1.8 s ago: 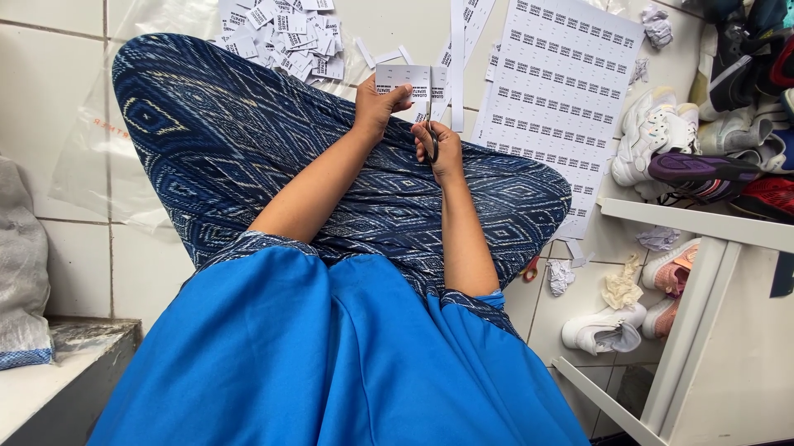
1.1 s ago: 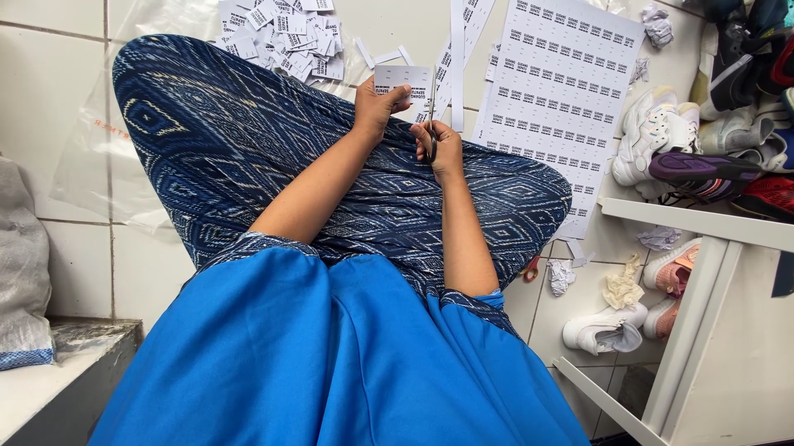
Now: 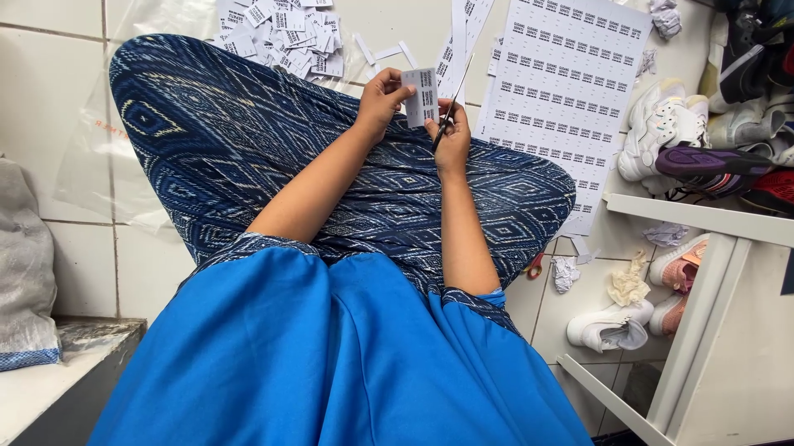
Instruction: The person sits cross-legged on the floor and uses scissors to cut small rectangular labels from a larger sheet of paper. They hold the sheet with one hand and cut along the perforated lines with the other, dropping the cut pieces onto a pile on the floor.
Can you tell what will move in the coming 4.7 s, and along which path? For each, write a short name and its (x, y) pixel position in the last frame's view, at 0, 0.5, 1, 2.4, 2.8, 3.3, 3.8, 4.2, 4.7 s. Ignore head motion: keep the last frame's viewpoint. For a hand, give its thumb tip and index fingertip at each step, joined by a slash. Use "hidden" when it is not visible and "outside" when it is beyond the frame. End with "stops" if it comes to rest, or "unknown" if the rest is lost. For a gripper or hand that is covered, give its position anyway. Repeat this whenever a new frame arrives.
black-handled scissors: (445, 120) (442, 119) (430, 124) stops
short printed label piece: (421, 97) (417, 75) (411, 64) (431, 79) stops
left hand: (413, 88)/(405, 85) (401, 84)/(395, 57) (397, 76)/(389, 79) (418, 90)/(406, 82) stops
right hand: (426, 118)/(439, 101) (420, 116)/(430, 108) (409, 126)/(413, 120) (410, 126)/(407, 117) (410, 125)/(408, 115) (411, 125)/(409, 115) (411, 125)/(409, 117) (410, 125)/(408, 120) (409, 127)/(411, 126)

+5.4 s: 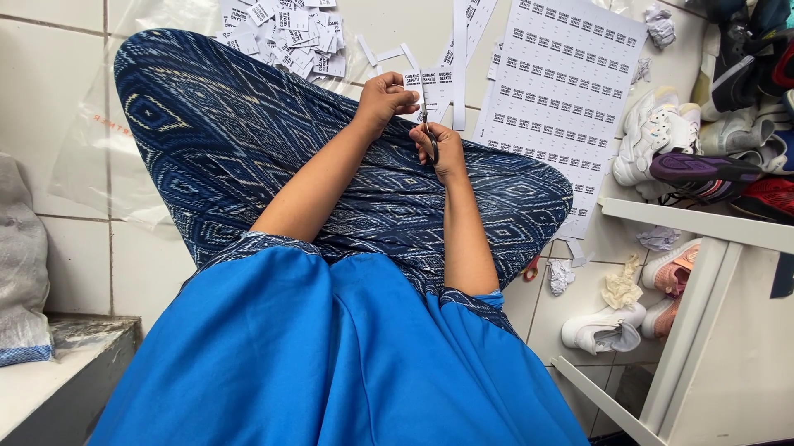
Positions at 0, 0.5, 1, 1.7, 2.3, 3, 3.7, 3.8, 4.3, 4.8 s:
black-handled scissors: (427, 128) (430, 124) (465, 121) (455, 123) (427, 127) stops
short printed label piece: (428, 85) (422, 99) (422, 99) (416, 89) (410, 72) (421, 84) stops
left hand: (419, 96)/(405, 87) (416, 95)/(403, 92) (384, 73)/(370, 57) (405, 100)/(402, 86) (406, 81)/(395, 70) (417, 92)/(406, 78) stops
right hand: (409, 130)/(412, 134) (409, 128)/(414, 129) (451, 109)/(453, 113) (436, 114)/(440, 112) (407, 131)/(408, 125) (410, 128)/(407, 120) stops

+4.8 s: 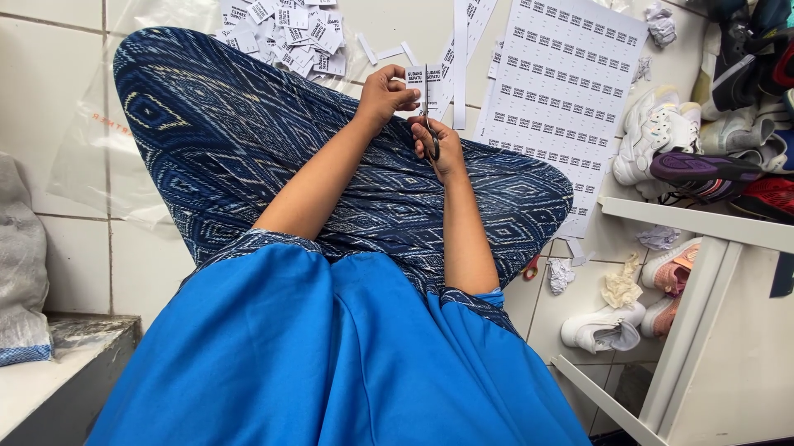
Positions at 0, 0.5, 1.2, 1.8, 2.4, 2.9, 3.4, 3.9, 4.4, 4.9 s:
black-handled scissors: (428, 124) (428, 125) (430, 125) (464, 118) (458, 119) (463, 122) (450, 99) (430, 98) (420, 103) (437, 100)
short printed label piece: (423, 83) (423, 84) (418, 87) (420, 95) (392, 59) hidden hidden hidden hidden hidden
long printed label strip: (457, 48) (457, 48) (457, 48) (457, 48) (457, 48) (457, 48) (457, 48) (457, 48) (439, 48) (431, 53)
left hand: (420, 92)/(409, 80) (419, 93)/(407, 81) (422, 98)/(409, 85) (416, 114)/(410, 113) (392, 61)/(391, 60) (392, 77)/(389, 45) (398, 101)/(406, 98) (398, 112)/(411, 97) (398, 118)/(410, 103) (400, 119)/(408, 104)
right hand: (412, 125)/(409, 119) (411, 126)/(411, 127) (412, 125)/(414, 131) (445, 110)/(450, 113) (438, 112)/(443, 114) (440, 117)/(450, 117) (427, 111)/(445, 107) (421, 116)/(430, 105) (414, 119)/(420, 107) (419, 120)/(429, 109)

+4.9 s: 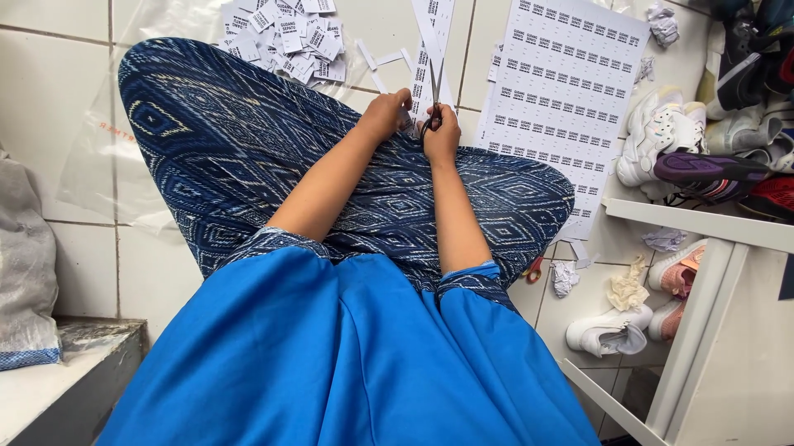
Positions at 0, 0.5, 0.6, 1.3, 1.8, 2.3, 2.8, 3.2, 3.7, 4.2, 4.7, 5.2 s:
black-handled scissors: (435, 104) (452, 106) (455, 108) (444, 109) (429, 119) (481, 122) (477, 116) (446, 114) (452, 110) (427, 120) (421, 126) (416, 129)
long printed label strip: (431, 55) (431, 55) (431, 55) (407, 61) (435, 66) (472, 78) (460, 89) (464, 64) (446, 63) (442, 59) (429, 32) (447, 60)
left hand: (399, 123)/(407, 108) (367, 57)/(339, 16) (400, 104)/(409, 74) (396, 123)/(403, 78) (409, 116)/(424, 94) (418, 126)/(428, 94) (418, 93)/(415, 79) (405, 68)/(395, 66) (396, 69)/(383, 51) (384, 77)/(382, 56) (388, 56)/(374, 41) (393, 72)/(390, 54)
right hand: (419, 124)/(428, 113) (445, 126)/(452, 111) (445, 128)/(454, 112) (427, 116)/(438, 111) (412, 122)/(422, 113) (465, 109)/(479, 113) (463, 107)/(470, 112) (443, 109)/(447, 104) (431, 107)/(442, 106) (403, 124)/(414, 115) (399, 131)/(409, 124) (395, 134)/(403, 133)

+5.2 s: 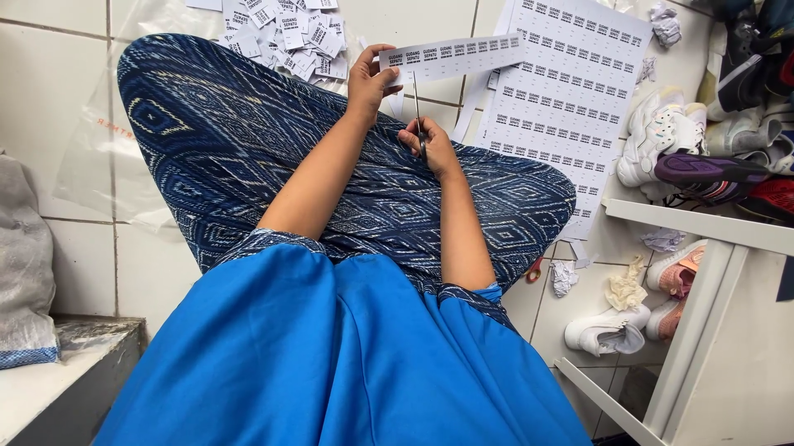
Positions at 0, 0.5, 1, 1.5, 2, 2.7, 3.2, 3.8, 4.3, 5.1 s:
long printed label strip: (452, 58) (463, 79) (467, 89) (467, 84) stops
left hand: (397, 70)/(394, 51) (407, 76)/(405, 59) (414, 83)/(403, 69) (418, 89)/(403, 75) stops
right hand: (398, 132)/(406, 132) (402, 127)/(407, 128) stops

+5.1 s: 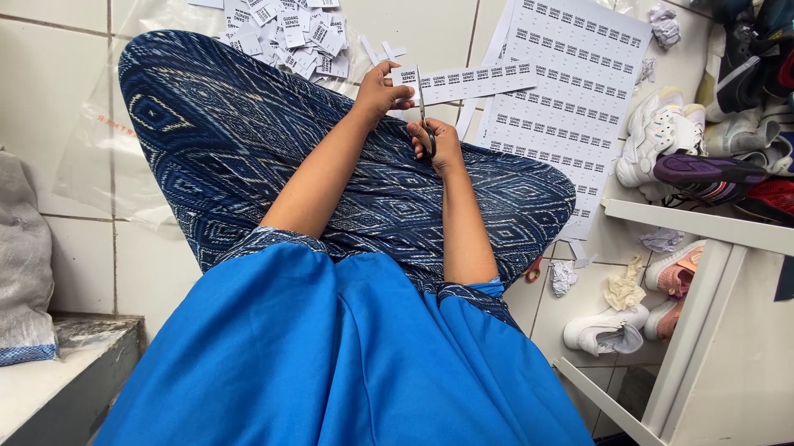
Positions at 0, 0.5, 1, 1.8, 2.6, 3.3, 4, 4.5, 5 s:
left hand: (413, 91)/(404, 70) (400, 85)/(388, 71) (401, 71)/(390, 69) (414, 85)/(400, 75) (415, 85)/(400, 76) (415, 88)/(401, 76) (414, 92)/(401, 78) (403, 75)/(394, 78) (403, 80)/(398, 62)

